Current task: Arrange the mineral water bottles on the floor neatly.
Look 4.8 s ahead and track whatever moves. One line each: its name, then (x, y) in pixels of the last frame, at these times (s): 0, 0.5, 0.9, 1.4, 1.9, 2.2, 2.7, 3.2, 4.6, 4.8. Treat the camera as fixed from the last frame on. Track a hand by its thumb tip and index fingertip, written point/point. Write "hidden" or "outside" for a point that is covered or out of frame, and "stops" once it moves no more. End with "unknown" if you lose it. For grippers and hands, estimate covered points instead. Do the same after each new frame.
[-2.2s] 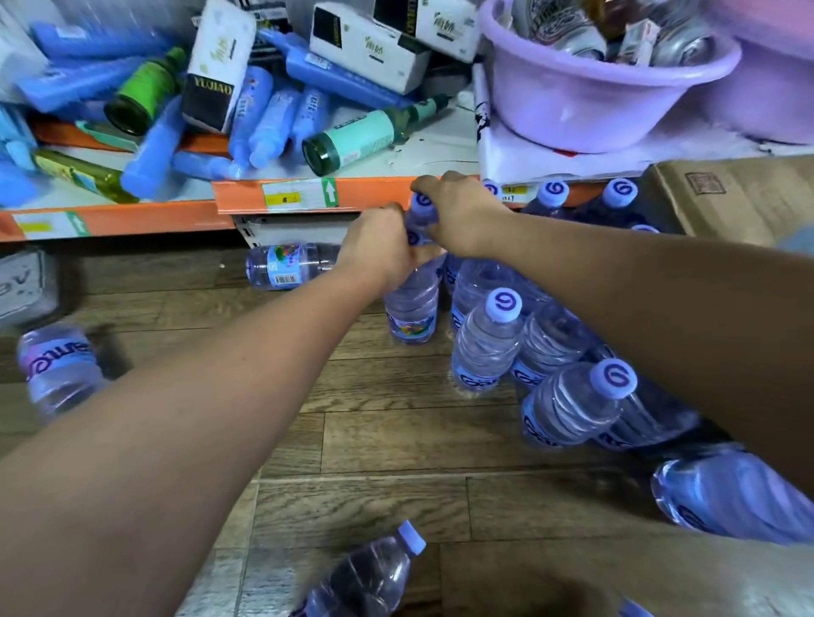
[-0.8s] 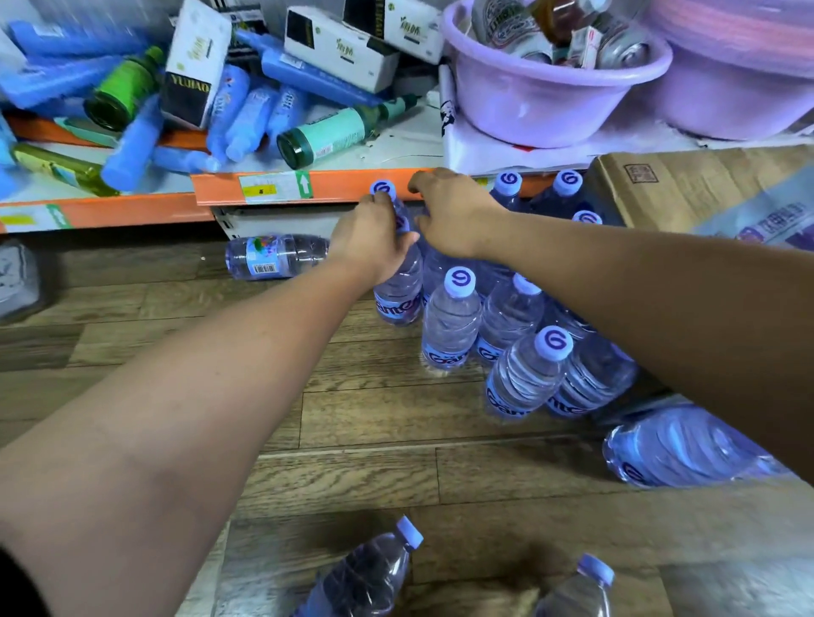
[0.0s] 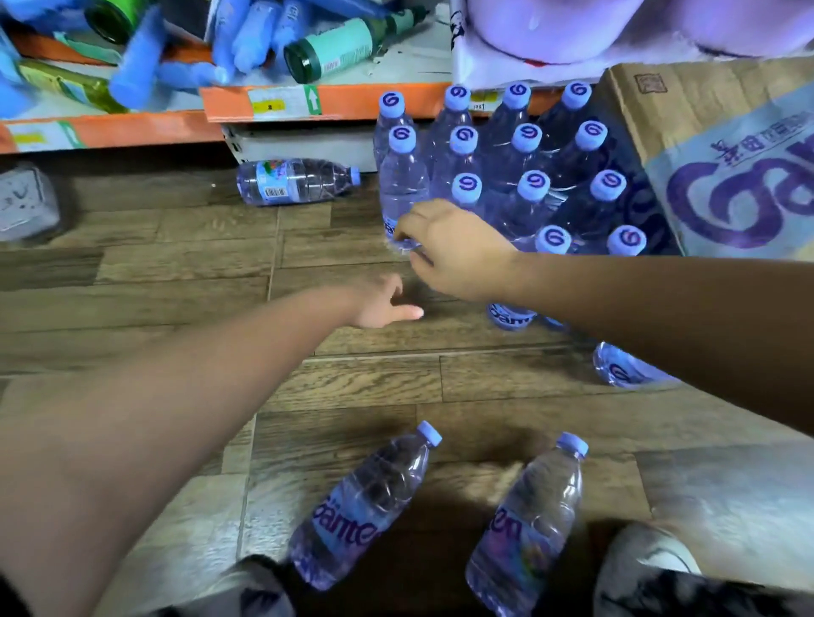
clear water bottle with blue cap: (361, 508) (361, 508) (348, 494) (353, 430) (399, 305) (407, 261) (404, 238) (404, 239) (393, 237) (393, 237)
clear water bottle with blue cap: (528, 530) (528, 530) (528, 530) (505, 489) (464, 311) (469, 294) (468, 286) (465, 292) stops
left hand: (422, 308)/(397, 290) (453, 447)/(423, 429) (427, 440)/(405, 429) (399, 358)/(379, 357) (416, 254)/(386, 245) (426, 228)/(405, 208) (420, 194)/(396, 185) (416, 211)/(406, 167) (211, 232)/(195, 184) (224, 249)/(202, 208)
right hand: (414, 246)/(403, 231) (509, 411)/(543, 414) (520, 426)/(561, 436) (466, 403)/(467, 401) (454, 263)/(452, 260) (460, 252)/(463, 243) (466, 257)/(461, 232) (466, 256)/(466, 239) (300, 209)/(304, 176) (285, 194)/(312, 160)

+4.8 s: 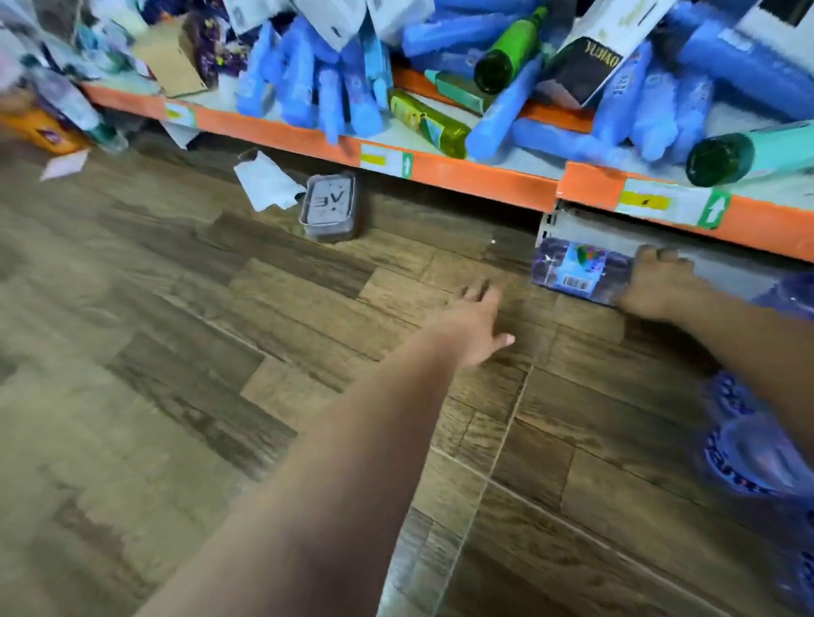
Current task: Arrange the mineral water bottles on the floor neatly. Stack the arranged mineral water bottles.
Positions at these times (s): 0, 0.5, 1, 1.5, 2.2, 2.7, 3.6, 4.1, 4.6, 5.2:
clear water bottle with blue cap: (593, 274) (591, 289) (602, 310) (746, 529) outside (810, 555) outside stops
left hand: (507, 335)/(498, 278) (524, 342)/(520, 292) (551, 319)/(561, 283) (676, 377)/(694, 336) (808, 451)/outside (797, 425)/outside outside outside outside outside
right hand: (594, 294)/(640, 263) (627, 326)/(631, 274) (626, 322)/(635, 277) (767, 508)/(781, 465) outside outside outside unknown

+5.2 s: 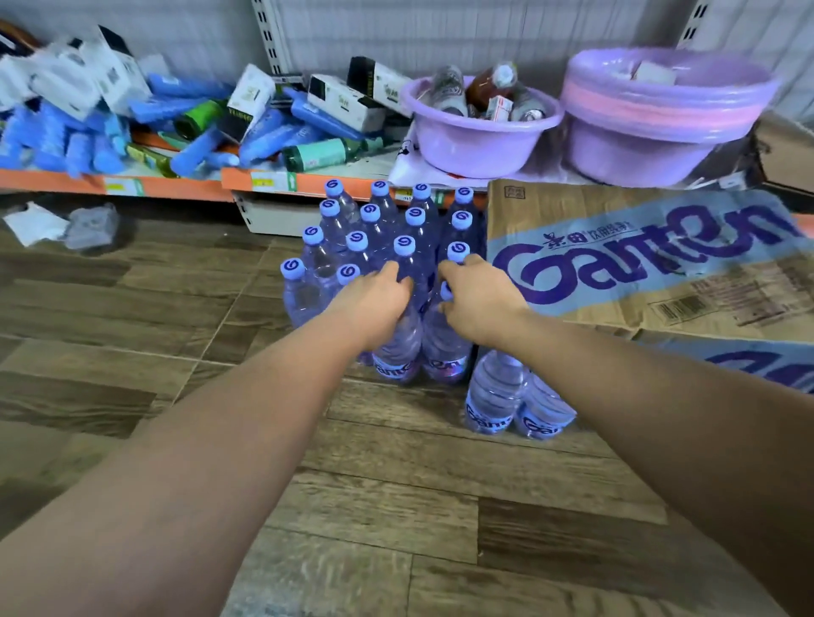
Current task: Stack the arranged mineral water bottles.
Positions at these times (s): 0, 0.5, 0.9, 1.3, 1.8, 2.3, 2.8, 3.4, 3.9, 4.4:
clear water bottle with blue cap: (350, 290) (350, 290) (350, 290) (350, 290) (350, 290) (350, 290) (350, 290) (350, 290) (356, 322) (382, 356)
clear water bottle with blue cap: (304, 295) (304, 295) (304, 295) (304, 295) (304, 295) (304, 295) (304, 295) (304, 295) (311, 322) (326, 344)
clear water bottle with blue cap: (398, 341) (446, 230) (737, 261) (710, 413) (627, 412) (625, 409) (621, 382) stops
clear water bottle with blue cap: (445, 337) (559, 203) outside (792, 399) (678, 412) (670, 411) (675, 417) stops
left hand: (391, 301)/(397, 282) (489, 128)/(484, 104) outside/(805, 135) (801, 376)/(743, 332) (668, 370)/(636, 341) (643, 373)/(639, 349) (653, 352)/(644, 312) (321, 303)/(315, 268) (299, 287)/(297, 266) (331, 292)/(303, 281)
right hand: (445, 295)/(446, 279) (606, 39)/(597, 42) outside outside (739, 383)/(698, 365) (721, 381)/(698, 362) (678, 348)/(677, 322) (384, 313)/(379, 280) (332, 287)/(342, 262) (356, 311)/(369, 298)

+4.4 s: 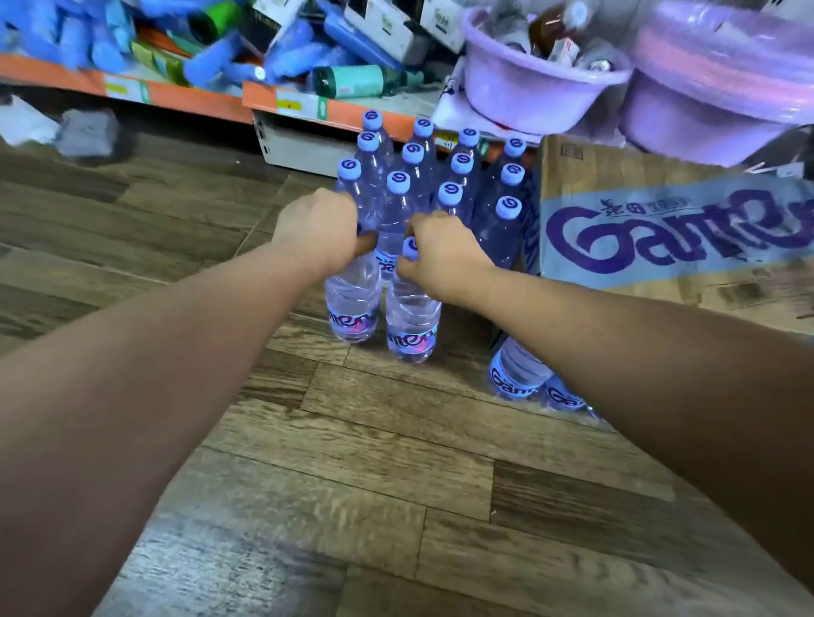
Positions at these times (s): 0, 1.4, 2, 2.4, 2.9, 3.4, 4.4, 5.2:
clear water bottle with blue cap: (412, 309) outside outside outside outside stops
clear water bottle with blue cap: (354, 290) outside outside outside outside stops
clear water bottle with blue cap: (448, 206) (448, 206) (448, 206) (448, 206) (448, 206) (448, 206) (403, 347) (560, 425)
clear water bottle with blue cap: (500, 234) (500, 234) (500, 234) (500, 234) (500, 234) (500, 234) (454, 380) (630, 436)
left hand: (374, 232)/(342, 217) outside outside outside (689, 239)/(632, 210) (452, 215)/(455, 165) (423, 315)/(404, 301) (585, 406)/(573, 372)
right hand: (399, 256)/(413, 244) outside outside outside (718, 264)/(717, 243) (489, 222)/(491, 173) (453, 341)/(450, 322) (649, 408)/(633, 384)

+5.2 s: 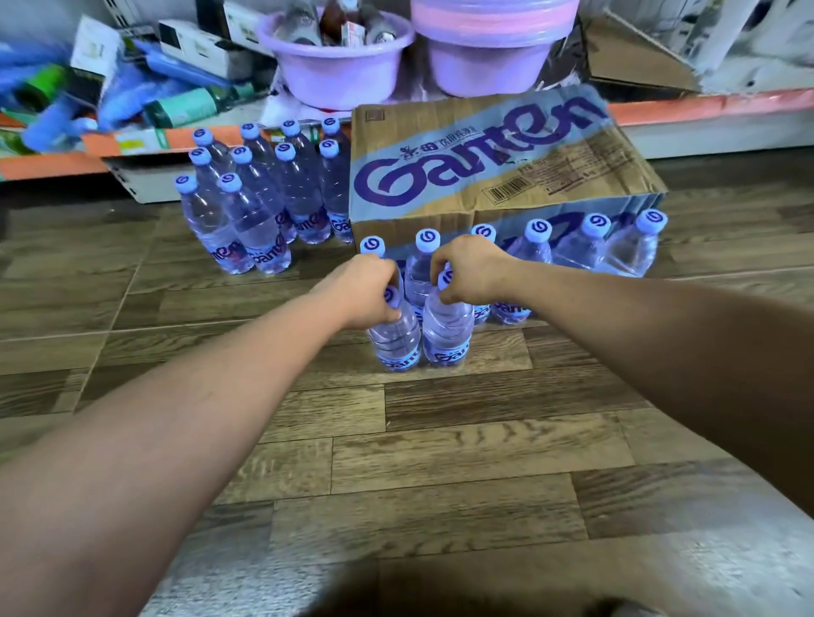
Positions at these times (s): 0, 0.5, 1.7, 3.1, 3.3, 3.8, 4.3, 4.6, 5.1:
clear water bottle with blue cap: (214, 228) (214, 228) (214, 228) (204, 218) (201, 166) (465, 129) (493, 293) (488, 319) (489, 320)
clear water bottle with blue cap: (256, 226) (256, 226) (256, 226) (245, 233) (277, 158) (590, 153) (563, 280) (540, 310) (542, 318)
left hand: (398, 308)/(389, 286) (392, 306)/(386, 275) (190, 204)/(173, 169) (161, 164)/(162, 145) (162, 77)/(161, 61) (485, 6)/(467, 0) (519, 266)/(488, 246) (503, 292)/(493, 276) (469, 232)/(450, 212)
right hand: (441, 292)/(434, 281) (426, 290)/(419, 275) (229, 204)/(220, 160) (211, 172)/(225, 169) (224, 57)/(242, 53) (573, 42)/(580, 34) (578, 236)/(584, 220) (546, 273)/(548, 264) (474, 205)/(481, 191)

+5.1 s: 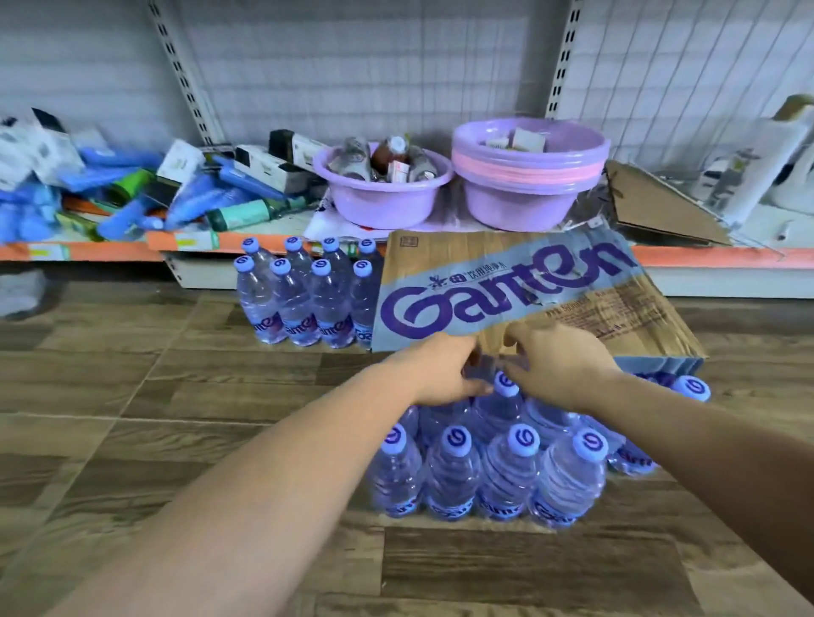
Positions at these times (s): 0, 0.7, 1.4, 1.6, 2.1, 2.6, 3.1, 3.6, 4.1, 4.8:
clear water bottle with blue cap: (331, 305) (331, 305) (330, 310) (327, 316) (281, 399) (294, 279) (614, 272) (733, 404) (655, 480) (646, 482)
clear water bottle with blue cap: (365, 303) (365, 303) (354, 310) (353, 311) (320, 369) (374, 231) (803, 241) outside (747, 490) (717, 490)
left hand: (493, 387)/(474, 358) (298, 309)/(287, 266) (312, 288)/(324, 272) (303, 306)/(317, 286) (286, 352)/(288, 332) (311, 196)/(304, 167) (656, 166)/(621, 140) (770, 330)/(730, 307) (673, 441)/(652, 415) (651, 410)/(621, 386)
right hand: (500, 359)/(508, 341) (335, 288)/(350, 244) (358, 288)/(354, 259) (358, 294)/(353, 269) (311, 328)/(318, 316) (368, 139)/(383, 131) (761, 88)/(752, 93) outside (724, 420)/(716, 406) (658, 382)/(661, 373)

